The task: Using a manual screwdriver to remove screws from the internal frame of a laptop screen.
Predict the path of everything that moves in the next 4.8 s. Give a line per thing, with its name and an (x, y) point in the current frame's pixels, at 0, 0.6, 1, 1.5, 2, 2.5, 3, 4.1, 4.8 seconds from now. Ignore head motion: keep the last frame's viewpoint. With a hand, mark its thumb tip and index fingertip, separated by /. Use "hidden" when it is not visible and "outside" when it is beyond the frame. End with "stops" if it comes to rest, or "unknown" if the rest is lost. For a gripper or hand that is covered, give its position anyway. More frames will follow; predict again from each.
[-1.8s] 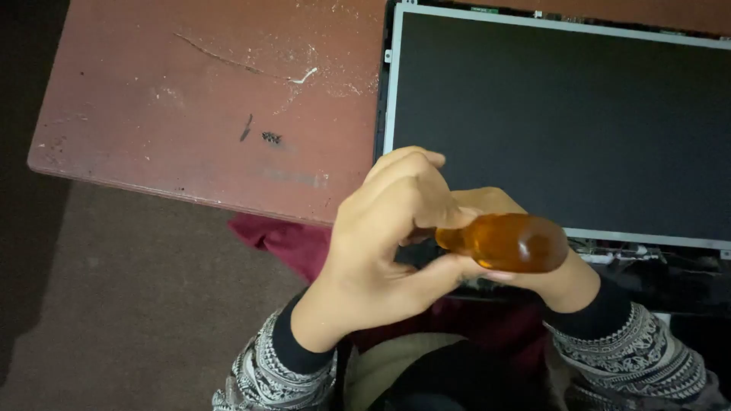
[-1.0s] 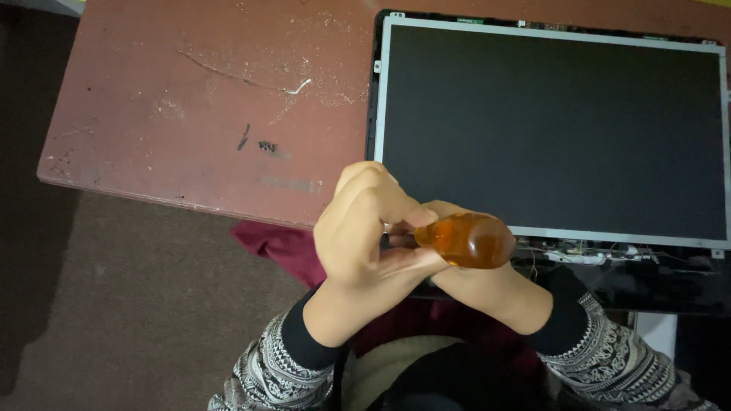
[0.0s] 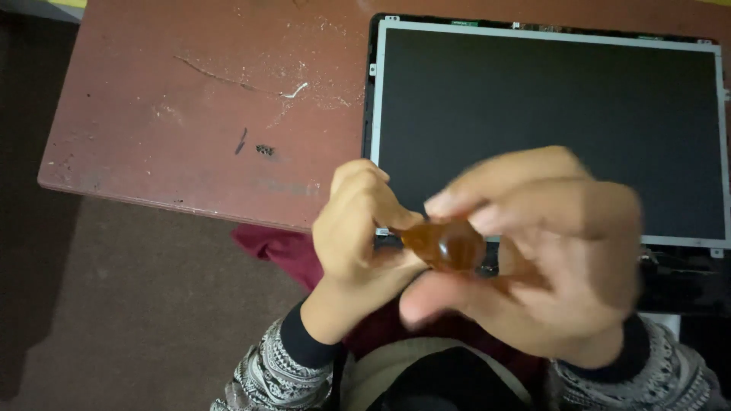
amber-handled screwdriver: (432, 242) (456, 261) (466, 287) (416, 201) (425, 244) (443, 230) (446, 228) (470, 230) (454, 234)
left hand: (444, 247)/(409, 227) (380, 245)/(388, 227) (386, 237)/(387, 241) (392, 229)/(382, 229) (395, 236)/(382, 229) (393, 231)/(380, 235) (372, 241)/(355, 236) (380, 232)/(378, 235) (382, 225)/(378, 229)
right hand: (406, 315)/(499, 216) (464, 214)/(431, 290) (465, 212)/(433, 282) (417, 190)/(367, 219) (394, 229)/(387, 239) (400, 239)/(382, 221) (399, 238)/(385, 227) (387, 239)/(394, 236) (398, 238)/(382, 227)

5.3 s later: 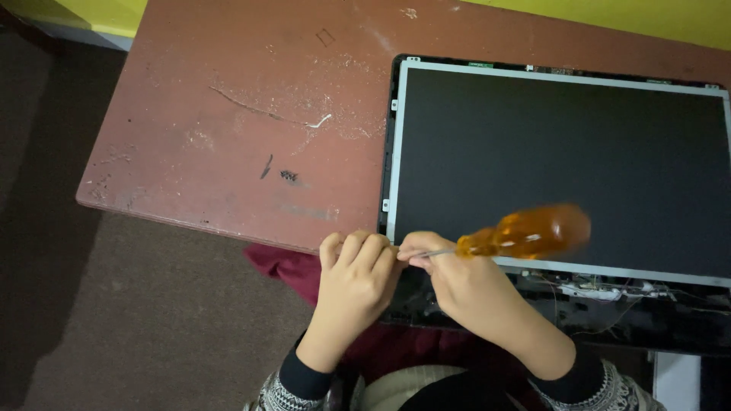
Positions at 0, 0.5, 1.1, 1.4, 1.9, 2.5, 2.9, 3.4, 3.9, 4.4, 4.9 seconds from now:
amber-handled screwdriver: (491, 241) (474, 276) (509, 248) (513, 241) (556, 238) (557, 212) (552, 208) (548, 200) (530, 177) (527, 183) (476, 183)
left hand: (402, 251)/(389, 258) (391, 252)/(394, 254) (408, 260)/(393, 258) (402, 257)/(393, 258) (396, 260)/(385, 264) (268, 166)/(272, 161) (266, 165)/(284, 156) (251, 164)/(280, 117) (403, 289)/(382, 240) (397, 290)/(386, 253) (414, 325)/(396, 279)
right hand: (420, 261)/(406, 253) (405, 262)/(398, 268) (428, 258)/(413, 255) (430, 257)/(414, 252) (434, 251)/(424, 250) (442, 229)/(433, 231) (446, 227)/(437, 226) (449, 227)/(439, 226) (433, 203)/(428, 202) (422, 201)/(415, 198) (409, 233)/(413, 232)

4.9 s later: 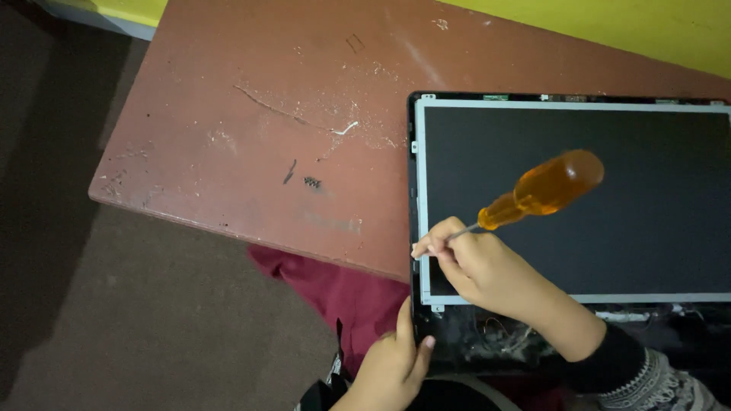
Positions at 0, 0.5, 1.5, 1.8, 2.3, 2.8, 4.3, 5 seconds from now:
amber-handled screwdriver: (508, 208) (473, 282) (471, 264) (474, 282) (493, 263) (476, 246) (473, 296) (493, 276)
left hand: (431, 341)/(414, 293) (447, 340)/(444, 233) (414, 293)/(396, 258) (388, 280)/(392, 259) (406, 263)/(414, 272) (433, 289)/(411, 253) (398, 283)/(415, 241) (548, 348)/(486, 208)
right hand: (437, 252)/(441, 252) (440, 281)/(411, 283) (438, 270)/(408, 255) (456, 279)/(411, 279) (430, 279)/(427, 269) (440, 272)/(409, 264) (431, 271)/(417, 260) (526, 310)/(481, 214)

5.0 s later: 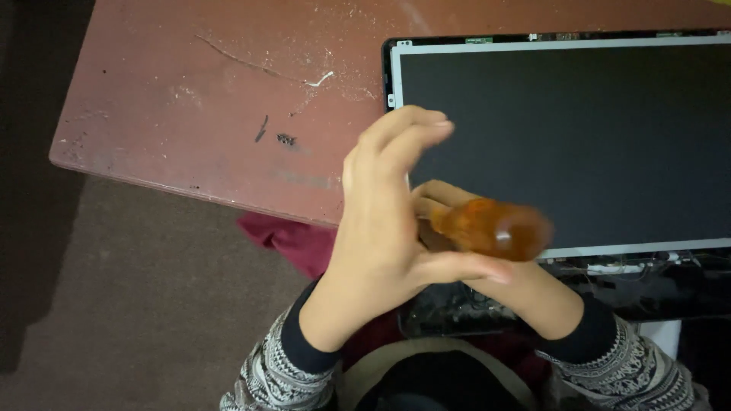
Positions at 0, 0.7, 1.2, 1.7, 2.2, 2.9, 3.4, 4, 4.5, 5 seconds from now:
amber-handled screwdriver: (471, 225) (479, 206) (473, 206) (468, 193) (491, 202) (503, 221) (453, 207) (425, 217) (468, 219) (533, 202)
left hand: (508, 279)/(441, 128) (403, 226)/(453, 146) (467, 198)/(434, 182) (462, 204)/(464, 173) (452, 221)/(419, 147) (399, 220)/(403, 213) (405, 220)/(387, 211) (392, 223)/(393, 212) (393, 221)/(387, 214) (398, 216)/(389, 213)
right hand: (505, 258)/(457, 159) (466, 170)/(470, 170) (467, 157)/(475, 179) (407, 194)/(423, 203) (408, 211)/(395, 205) (424, 209)/(397, 229) (400, 210)/(387, 211) (405, 221)/(393, 222) (402, 213)/(396, 228) (428, 219)/(408, 219)

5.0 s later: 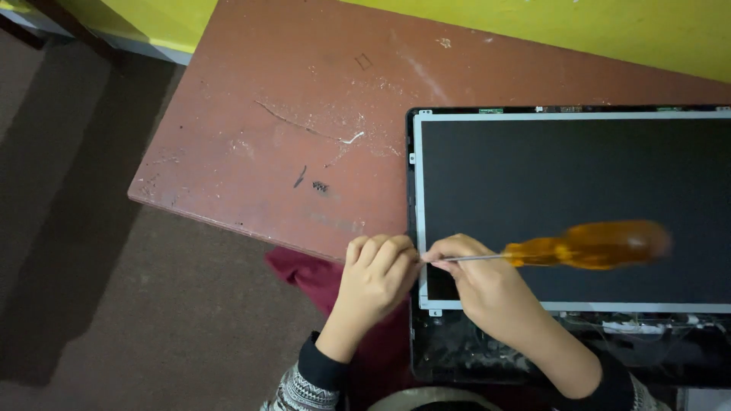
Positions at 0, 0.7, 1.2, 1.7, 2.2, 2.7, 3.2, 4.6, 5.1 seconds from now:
amber-handled screwdriver: (543, 251) (587, 212) (547, 219) (554, 215) (561, 213) (576, 206) (564, 195) (534, 216) (539, 216)
laptop screen assembly: (588, 233) (588, 233) (588, 233) (588, 233) (588, 233) (588, 233) (584, 244) (595, 263) (595, 263)
tiny black screw: hidden (298, 166) (310, 153) hidden hidden hidden hidden (338, 181) (338, 181)
left hand: (419, 257)/(411, 254) (299, 171)/(295, 168) (316, 164)/(322, 157) (315, 163)/(326, 159) (318, 164)/(332, 158) (303, 164)/(318, 150) (460, 340)/(396, 289) (350, 303)/(325, 280) (341, 301)/(322, 281)
right hand: (446, 261)/(428, 261) (488, 223)/(478, 227) (490, 228)/(483, 230) (486, 231)/(479, 230) (484, 230)/(476, 230) (492, 227)/(482, 229) (482, 238)/(472, 244) (445, 260)/(432, 260) (449, 261)/(434, 262)

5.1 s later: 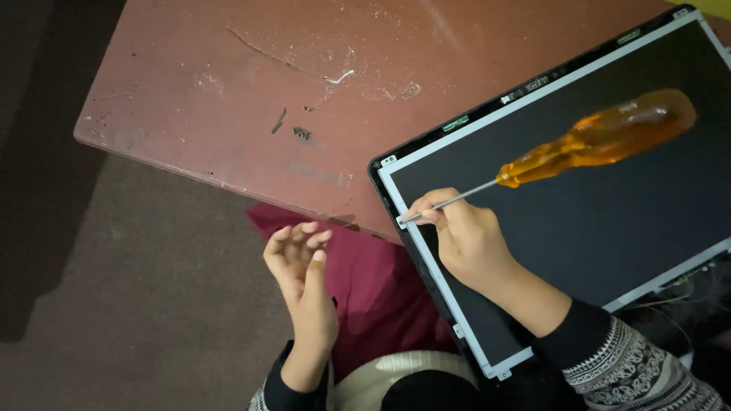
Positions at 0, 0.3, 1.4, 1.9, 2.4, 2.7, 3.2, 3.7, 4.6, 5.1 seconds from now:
amber-handled screwdriver: (543, 162) (406, 238) (403, 185) (421, 203) (427, 221) (430, 203) (427, 253) (481, 162) (538, 102) (552, 96)
left hand: (316, 254)/(294, 232) (331, 239)/(326, 203) (436, 201)/(413, 191) (425, 233)/(439, 197) (430, 238)/(438, 224) (421, 229)/(419, 222) (426, 253)/(394, 200) (440, 210)/(433, 203) (401, 221)/(399, 218) (397, 218)/(403, 212)
right hand: (437, 213)/(421, 213) (419, 234)/(415, 244) (391, 229)/(385, 233) (408, 232)/(406, 235) (401, 231)/(405, 224) (415, 228)/(409, 227) (397, 240)/(397, 234) (421, 219)/(414, 208) (429, 195)/(427, 188) (436, 191)/(435, 185)

